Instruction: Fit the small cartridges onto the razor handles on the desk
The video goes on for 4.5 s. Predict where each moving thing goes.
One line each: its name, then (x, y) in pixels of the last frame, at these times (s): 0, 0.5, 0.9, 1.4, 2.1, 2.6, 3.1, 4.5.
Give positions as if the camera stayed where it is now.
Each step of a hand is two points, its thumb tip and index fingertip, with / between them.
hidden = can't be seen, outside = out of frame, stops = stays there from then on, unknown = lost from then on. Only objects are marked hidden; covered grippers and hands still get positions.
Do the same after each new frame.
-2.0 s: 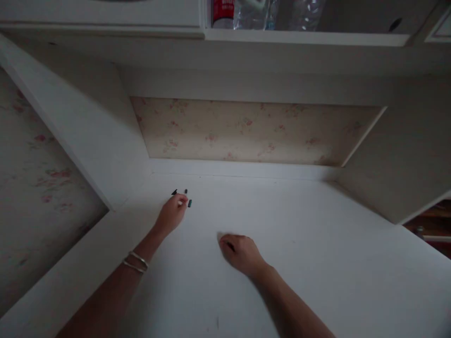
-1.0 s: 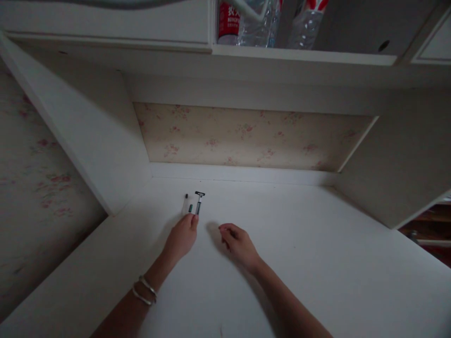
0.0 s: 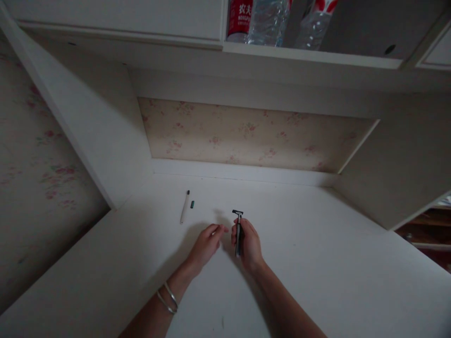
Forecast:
black and silver razor handle: (238, 237) (231, 247) (232, 248) (233, 251) (266, 229) (289, 215) (293, 215) (294, 221)
green and black razor cartridge: (237, 212) (222, 221) (222, 222) (222, 223) (219, 220) (225, 227) (226, 228) (228, 229)
left hand: (225, 226)/(228, 231) (218, 222)/(226, 223) (217, 225)/(225, 222) (217, 227)/(225, 223) (218, 224)/(221, 219) (224, 230)/(228, 225) (227, 232)/(229, 226) (232, 237)/(227, 225)
right hand: (241, 218)/(235, 222) (231, 223)/(224, 238) (229, 225)/(222, 239) (229, 226)/(225, 242) (260, 221)/(260, 219) (286, 217)/(288, 216) (289, 215)/(293, 216) (264, 216)/(264, 218)

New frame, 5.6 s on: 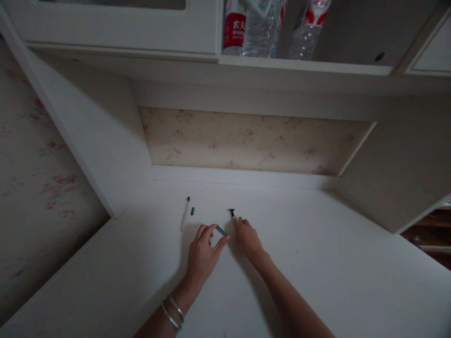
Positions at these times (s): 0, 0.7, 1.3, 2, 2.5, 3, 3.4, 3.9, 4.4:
green and black razor cartridge: (221, 231) (225, 236) (233, 241) (222, 230) (217, 226) (216, 226) (212, 222) (210, 219) (210, 217)
white toothbrush with dark bristles: (185, 213) (185, 213) (185, 213) (185, 213) (203, 218) (222, 223) (220, 240) (216, 239) (219, 236)
left hand: (226, 236)/(220, 226) (227, 243)/(224, 229) (227, 243)/(231, 233) (213, 232)/(217, 229) (208, 230)/(211, 225) (208, 230)/(212, 226) (208, 225)/(208, 221) (205, 223)/(206, 219) (205, 223)/(204, 219)
right hand: (240, 230)/(237, 222) (229, 233)/(226, 239) (234, 239)/(234, 243) (209, 229)/(207, 230) unknown

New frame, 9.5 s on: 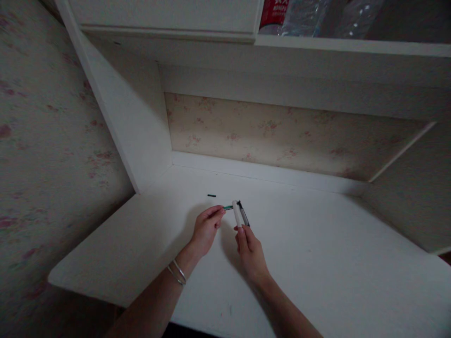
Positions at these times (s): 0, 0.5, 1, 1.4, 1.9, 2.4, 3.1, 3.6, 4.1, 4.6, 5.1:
white toothbrush with dark bristles: (239, 223) (231, 228) (239, 224) (237, 224) (231, 228) (237, 224) (236, 225) (231, 229) (231, 229) (234, 228) (237, 224)

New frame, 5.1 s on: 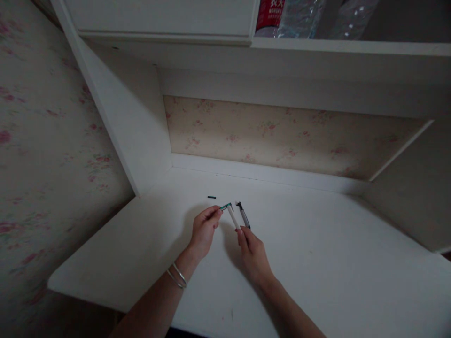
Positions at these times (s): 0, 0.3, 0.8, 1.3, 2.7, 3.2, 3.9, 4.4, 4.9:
green and black razor cartridge: (225, 207) (227, 208) (227, 207) (225, 207) (237, 215) (240, 220) (241, 223) (330, 229) (321, 228)
white toothbrush with dark bristles: (237, 226) (231, 231) (234, 228) (238, 226) (314, 230) (317, 234) stops
left hand: (222, 211)/(223, 209) (222, 212)/(222, 208) (223, 212)/(222, 209) (223, 212)/(222, 209) (231, 217)/(231, 216) (235, 221)/(234, 219) (238, 223)/(237, 222) (240, 222)/(236, 227) (240, 223)/(235, 227)
right hand: (240, 231)/(234, 234) (235, 234)/(230, 240) (237, 232)/(232, 239) (240, 231)/(235, 237) (314, 229)/(313, 231) (253, 229)/(251, 215) (246, 226)/(244, 223) (326, 231)/(327, 235) (320, 230)/(324, 236)

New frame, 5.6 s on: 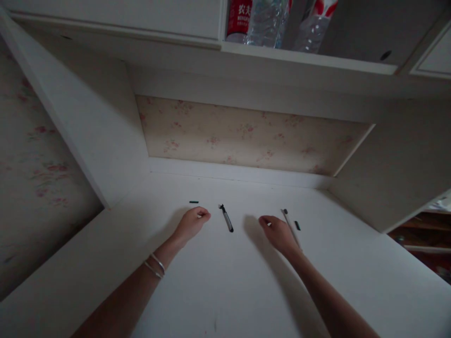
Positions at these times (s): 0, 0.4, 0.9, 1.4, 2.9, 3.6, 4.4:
black and silver razor handle: (227, 219) (227, 215) (232, 213) (232, 225) (228, 242) (225, 244) (225, 246)
green and black razor cartridge: (194, 202) (195, 202) (198, 202) (206, 210) (206, 216) (215, 221) (216, 226)
left hand: (209, 214)/(209, 216) (196, 203)/(195, 201) (198, 202)/(194, 201) (208, 214)/(204, 201) (199, 216)/(203, 212) (207, 224)/(210, 220) (208, 231)/(211, 225)
right hand: (262, 219)/(259, 221) (225, 216)/(229, 213) (233, 213)/(229, 211) (226, 223)/(224, 224) (228, 225)/(220, 231) (223, 230)/(215, 239) (222, 231)/(216, 244)

